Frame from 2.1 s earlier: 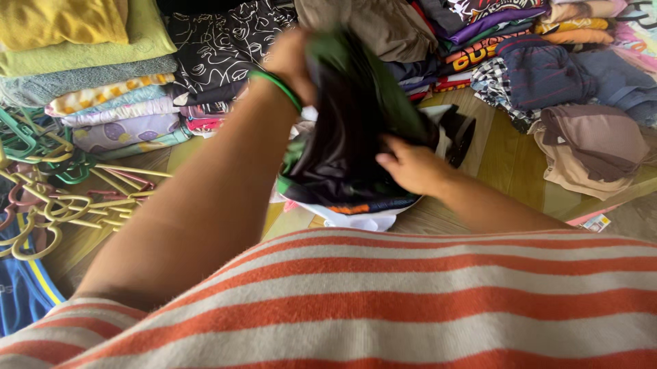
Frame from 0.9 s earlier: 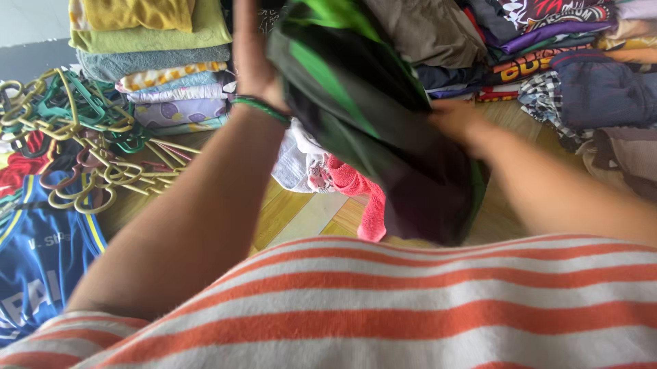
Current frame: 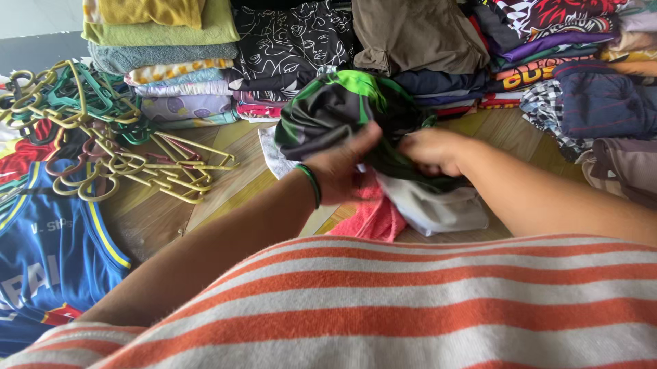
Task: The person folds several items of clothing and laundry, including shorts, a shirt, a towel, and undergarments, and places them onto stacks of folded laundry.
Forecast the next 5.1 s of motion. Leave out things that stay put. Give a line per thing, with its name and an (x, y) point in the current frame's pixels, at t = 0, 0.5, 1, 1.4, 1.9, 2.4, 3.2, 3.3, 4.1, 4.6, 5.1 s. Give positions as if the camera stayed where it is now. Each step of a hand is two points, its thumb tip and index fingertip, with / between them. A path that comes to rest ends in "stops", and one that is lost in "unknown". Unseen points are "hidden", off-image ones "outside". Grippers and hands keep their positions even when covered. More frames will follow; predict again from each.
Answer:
green and black Celtics jersey: (364, 133) (368, 128) (383, 121) (382, 121) (352, 142) (367, 131) (324, 84) (334, 139) (327, 96) (356, 178) (360, 164)
left hand: (365, 128)/(374, 147) (313, 58)/(354, 64) (279, 89)/(296, 82) (229, 102)/(250, 100) (296, 163)/(295, 166) (242, 105)/(263, 116) (112, 41)/(127, 50) (131, 96)/(142, 111) (112, 96)/(117, 88) (201, 148)/(210, 152) (198, 129)/(216, 126)
right hand: (408, 155)/(405, 150) (391, 167)/(375, 156) (491, 53)/(496, 36) (527, 83)/(550, 63) (431, 111)/(426, 115) (489, 82)/(490, 53) (490, 125)/(492, 103) (495, 150)/(497, 125) (503, 90)/(503, 81) (465, 154)/(459, 151) (500, 140)/(490, 139)

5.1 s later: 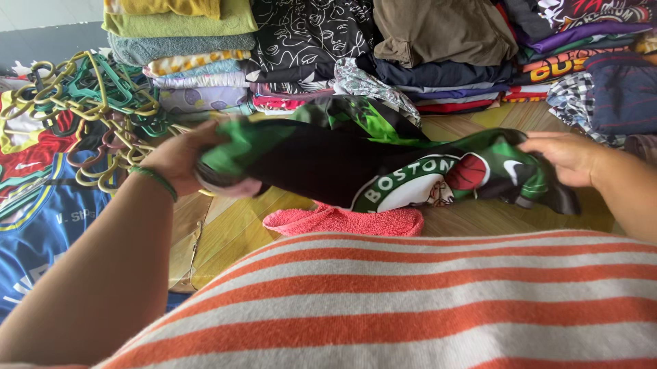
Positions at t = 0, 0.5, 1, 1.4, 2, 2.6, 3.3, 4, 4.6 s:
green and black Celtics jersey: (375, 164) (373, 140) (384, 74) (373, 172) (380, 180) (370, 166) (365, 162) (346, 179) (369, 168)
left hand: (217, 126)/(234, 123) (203, 104)/(218, 105) outside (193, 178)/(203, 168) (324, 109)/(348, 107) (280, 129)/(278, 120) (229, 102)/(232, 95) (213, 112)/(222, 117) (259, 143)/(266, 123)
right hand: (520, 143)/(510, 142) (533, 115)/(530, 114) outside (558, 174)/(549, 181) (456, 156)/(446, 137) (464, 98)/(470, 97) (488, 91)/(485, 82) (445, 125)/(448, 111) (472, 104)/(467, 90)

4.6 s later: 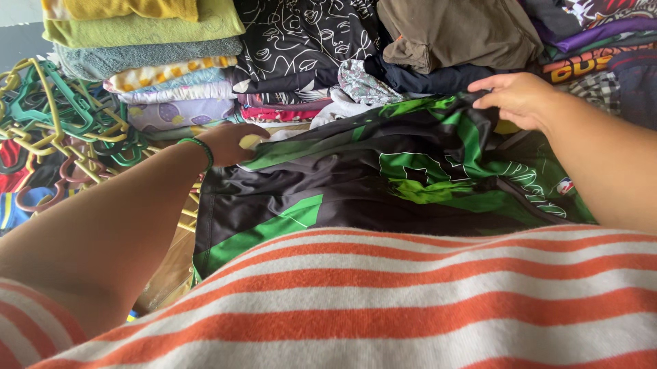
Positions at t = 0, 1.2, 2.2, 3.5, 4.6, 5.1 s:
green and black Celtics jersey: (375, 176) (377, 196) (375, 194) (383, 200) (379, 197) (384, 206)
left hand: (257, 156)/(263, 135) (218, 200)/(227, 193) (149, 166)/(145, 158) (171, 155)/(190, 145) (161, 166)/(182, 151) (333, 101)/(345, 89)
right hand: (479, 105)/(471, 90) (497, 182)/(471, 172) (401, 207)/(390, 177) (509, 153)/(508, 140) (525, 158)/(535, 151) (495, 135)/(460, 132)

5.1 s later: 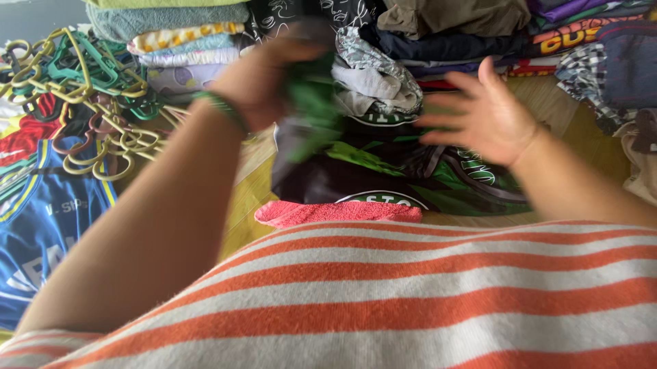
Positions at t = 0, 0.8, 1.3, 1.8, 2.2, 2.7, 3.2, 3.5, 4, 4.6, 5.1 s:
green and black Celtics jersey: (364, 154) (433, 159) (505, 164) (530, 147) (535, 130) (610, 81) outside outside outside hidden hidden
small pink towel: (337, 213) (337, 213) (337, 213) (337, 213) (337, 213) (337, 213) (337, 213) (337, 213) (337, 213) (422, 173) (549, 72)
left hand: (311, 47)/(325, 39) (351, 152)/(334, 146) (507, 108)/(493, 97) (514, 116)/(504, 104) (516, 158)/(510, 127) (552, 77)/(538, 76) outside outside (481, 83)/(453, 74) (356, 167)/(345, 138) (303, 86)/(301, 77)
right hand: (471, 83)/(439, 84) (431, 167)/(435, 134) (528, 103)/(508, 96) (549, 103)/(507, 126) (571, 108)/(538, 125) (612, 81)/(605, 46) unknown

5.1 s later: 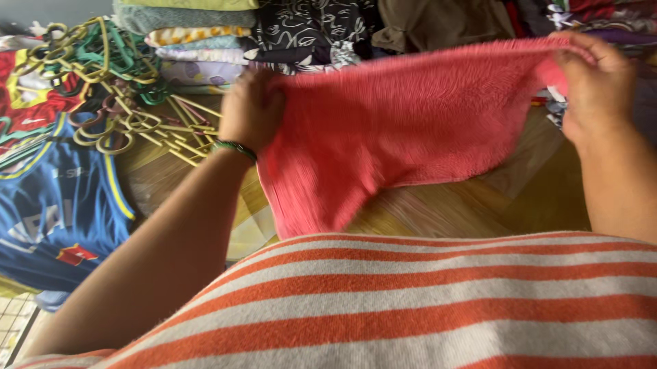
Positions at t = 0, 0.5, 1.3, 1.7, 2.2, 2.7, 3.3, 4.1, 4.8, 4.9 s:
small pink towel: (395, 128) (447, 159) (485, 138) (494, 79) (496, 190) (460, 182) (519, 65) (449, 179) (535, 141) (537, 119)
left hand: (282, 98)/(282, 89) (417, 116)/(423, 118) (417, 126)/(415, 90) (439, 17)/(440, 2) (422, 165)/(424, 165) (419, 183)/(406, 174) (464, 99)/(461, 73) (434, 175)/(414, 180) (505, 144)/(489, 137) (515, 135)/(491, 121)
right hand: (550, 61)/(553, 43) (486, 102)/(489, 105) (571, 74)/(559, 66) (622, 29)/outside (573, 161)/(555, 147) (455, 189)/(462, 145) (518, 97)/(526, 68) (471, 182)/(479, 181) (566, 145)/(563, 126) (564, 127)/(561, 104)

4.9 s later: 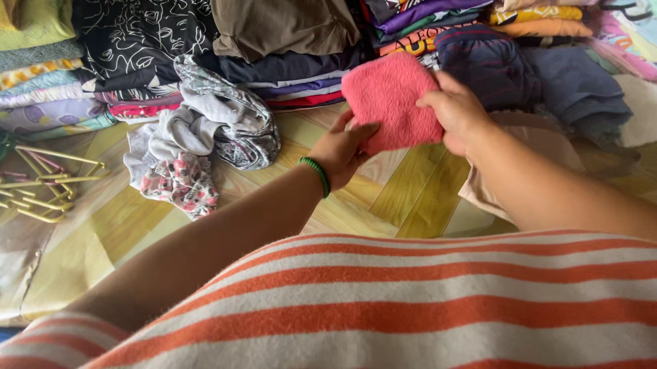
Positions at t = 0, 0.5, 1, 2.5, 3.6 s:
small pink towel: (393, 103) (409, 107) stops
light gray undershorts: (177, 133) (177, 133) (237, 131) (251, 83) (272, 97)
gray and white patterned garment: (241, 121) (241, 121) (305, 181) (274, 203) (274, 203)
left hand: (375, 123)/(362, 111) (284, 177)/(276, 161) (290, 217)/(283, 204) outside (162, 76)/(169, 79)
right hand: (420, 104)/(416, 82) (349, 152)/(331, 132) (304, 166)/(302, 153) (343, 103)/(334, 93) outside

